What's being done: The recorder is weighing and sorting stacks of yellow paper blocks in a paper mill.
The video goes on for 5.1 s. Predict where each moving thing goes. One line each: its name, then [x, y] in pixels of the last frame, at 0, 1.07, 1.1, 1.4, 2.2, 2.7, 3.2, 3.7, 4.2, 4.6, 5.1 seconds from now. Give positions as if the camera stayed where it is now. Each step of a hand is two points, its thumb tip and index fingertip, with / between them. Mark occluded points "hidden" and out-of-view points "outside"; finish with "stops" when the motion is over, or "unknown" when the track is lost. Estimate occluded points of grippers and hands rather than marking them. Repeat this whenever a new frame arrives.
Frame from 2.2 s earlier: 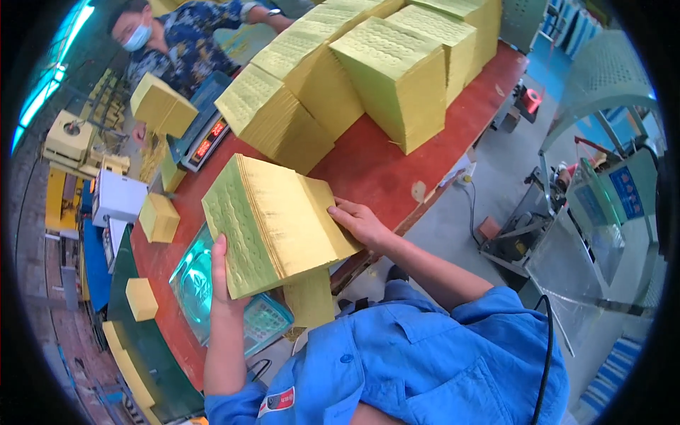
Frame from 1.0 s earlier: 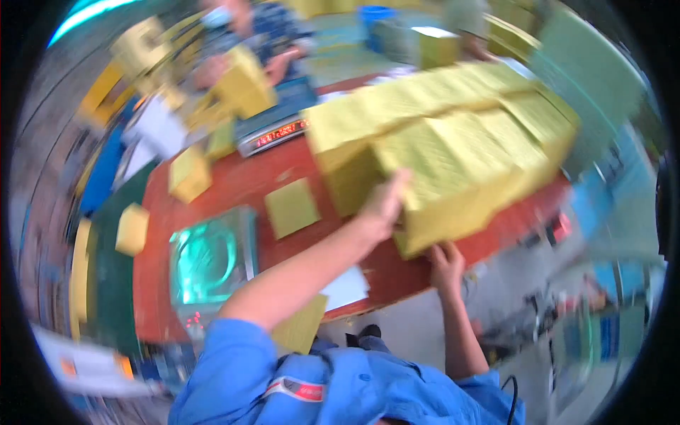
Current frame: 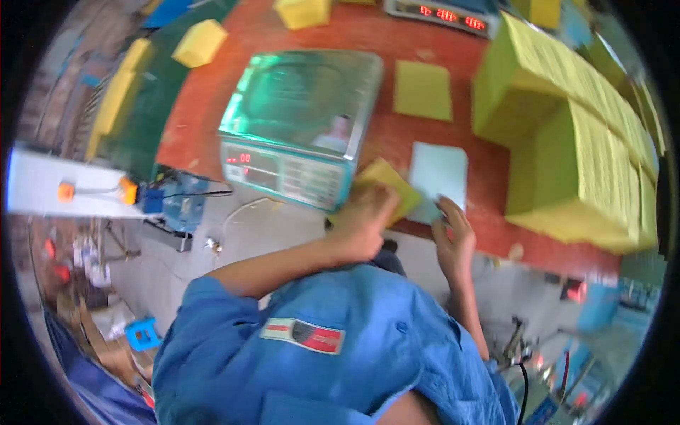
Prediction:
thin pile of yellow sheets: [380, 192] [404, 158] [404, 158] [404, 158] hidden hidden hidden hidden hidden hidden hidden
pale blue-white paper sheets: [438, 182] [457, 181] [459, 182] [444, 192] stops
left hand: [376, 228]/[390, 194] [423, 203]/[427, 174] [435, 213]/[441, 184] [239, 163]/[244, 155] [141, 197]/[134, 187] stops
right hand: [440, 222]/[441, 203] [435, 215]/[443, 192] [443, 217]/[451, 197] [349, 208]/[340, 196] [177, 199]/[175, 199] [177, 201]/[176, 201] [182, 215]/[180, 214] [148, 195]/[137, 185] [148, 187]/[138, 179] [137, 176]/[129, 166] [91, 170]/[92, 172]

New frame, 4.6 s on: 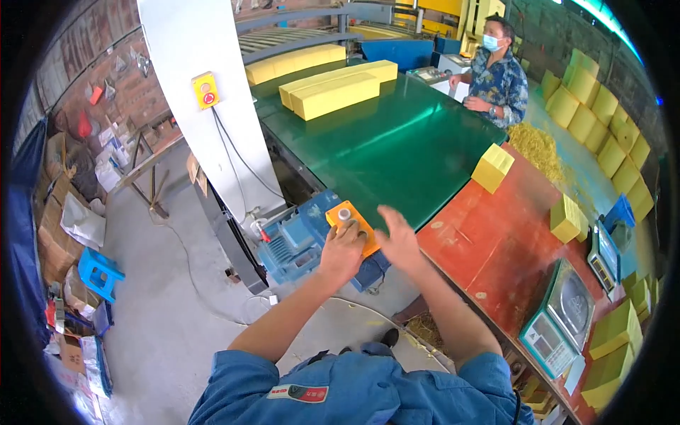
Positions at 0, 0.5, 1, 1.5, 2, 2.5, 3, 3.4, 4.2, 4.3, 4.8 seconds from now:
left hand: [360, 254]/[364, 238] [360, 255]/[365, 237] [357, 254]/[364, 238] [363, 257]/[367, 237] [356, 256]/[362, 236] [352, 254]/[360, 237] [351, 254]/[360, 236] [353, 255]/[361, 236] [344, 269]/[351, 247] stops
right hand: [379, 232]/[381, 209] [388, 170]/[382, 171] [466, 300]/[465, 277] [437, 293]/[449, 267] [364, 268]/[370, 238] [364, 265]/[370, 238] [365, 266]/[369, 245] [368, 265]/[372, 244] [487, 179]/[490, 157] [489, 178]/[491, 156] [495, 174]/[497, 154]

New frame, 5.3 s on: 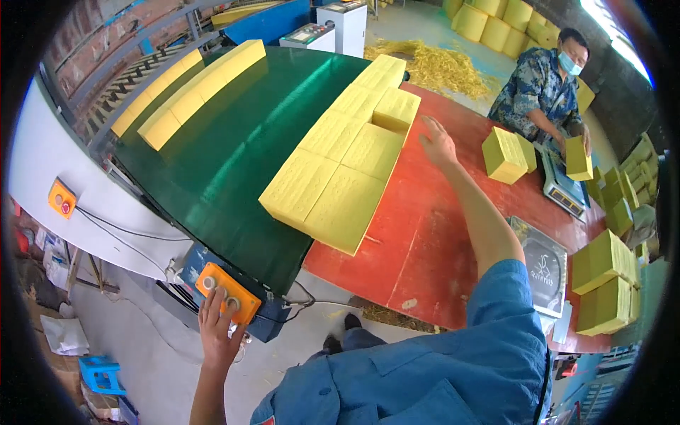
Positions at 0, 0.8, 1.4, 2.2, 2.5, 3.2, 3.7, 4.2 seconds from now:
yellow embossed paper block: [344, 209] [344, 209] [386, 225] [412, 318] [530, 292] [553, 269] [554, 274] [554, 274]
yellow embossed paper block: [373, 151] [373, 151] [373, 151] [373, 151] [373, 151] [422, 181] [452, 241] [434, 302]
left hand: [241, 326]/[234, 306] [241, 319]/[234, 302] [403, 219]/[401, 190] [413, 326]/[407, 287] [510, 300]/[511, 284] [436, 167]/[412, 138] [434, 262]/[458, 226] [367, 303]/[366, 291]
right hand: [422, 136]/[424, 117] [441, 242]/[453, 223] [411, 257]/[417, 239] [441, 340]/[426, 324] [550, 324]/[561, 304] [561, 275]/[561, 260] [528, 298]/[540, 266] [433, 304]/[447, 284]

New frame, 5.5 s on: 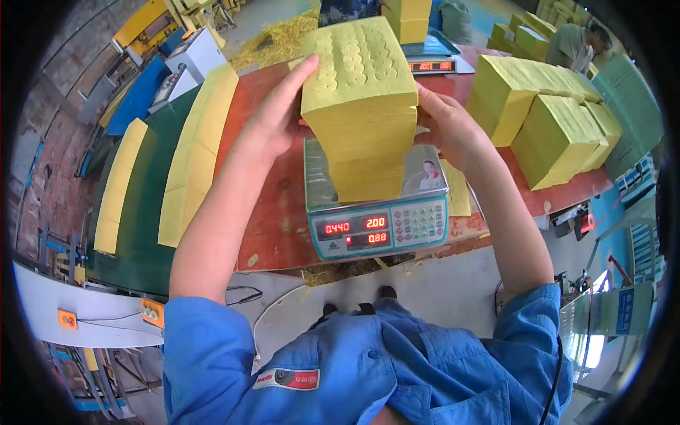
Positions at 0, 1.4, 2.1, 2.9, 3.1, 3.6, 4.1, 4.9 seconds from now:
yellow embossed paper block: [367, 168] [372, 180] [387, 184] stops
yellow embossed paper block: [357, 87] [362, 105] [389, 112] stops
thin sheaf of yellow embossed sheets: hidden hidden hidden hidden hidden [311, 64] [280, 180] [295, 143]
left hand: [313, 55]/[333, 68] [303, 140]/[315, 131] [288, 93]/[293, 93] [317, 86]/[312, 74] [319, 88]/[314, 80] [313, 79]/[308, 80] [255, 202]/[259, 195] [240, 152]/[255, 142]
right hand: [413, 79]/[392, 99] [428, 148]/[414, 140] [448, 240]/[419, 248] [333, 245]/[326, 248] [327, 239]/[321, 243] [329, 247]/[322, 247] [302, 200]/[285, 205] [340, 167]/[333, 144]

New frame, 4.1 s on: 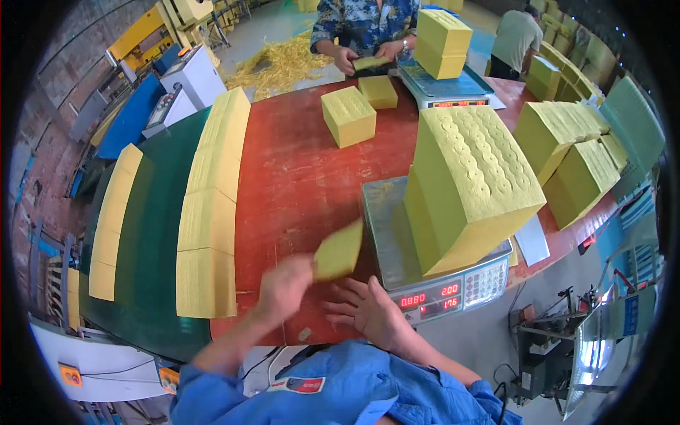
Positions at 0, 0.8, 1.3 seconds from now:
thin sheaf of yellow embossed sheets: [338, 251] [438, 253] [454, 130]
left hand: [307, 277]/[314, 269] [363, 268]/[365, 242] [406, 114]/[399, 125]
right hand: [373, 277]/[342, 277] [492, 283]/[481, 254] [504, 136]/[484, 122]

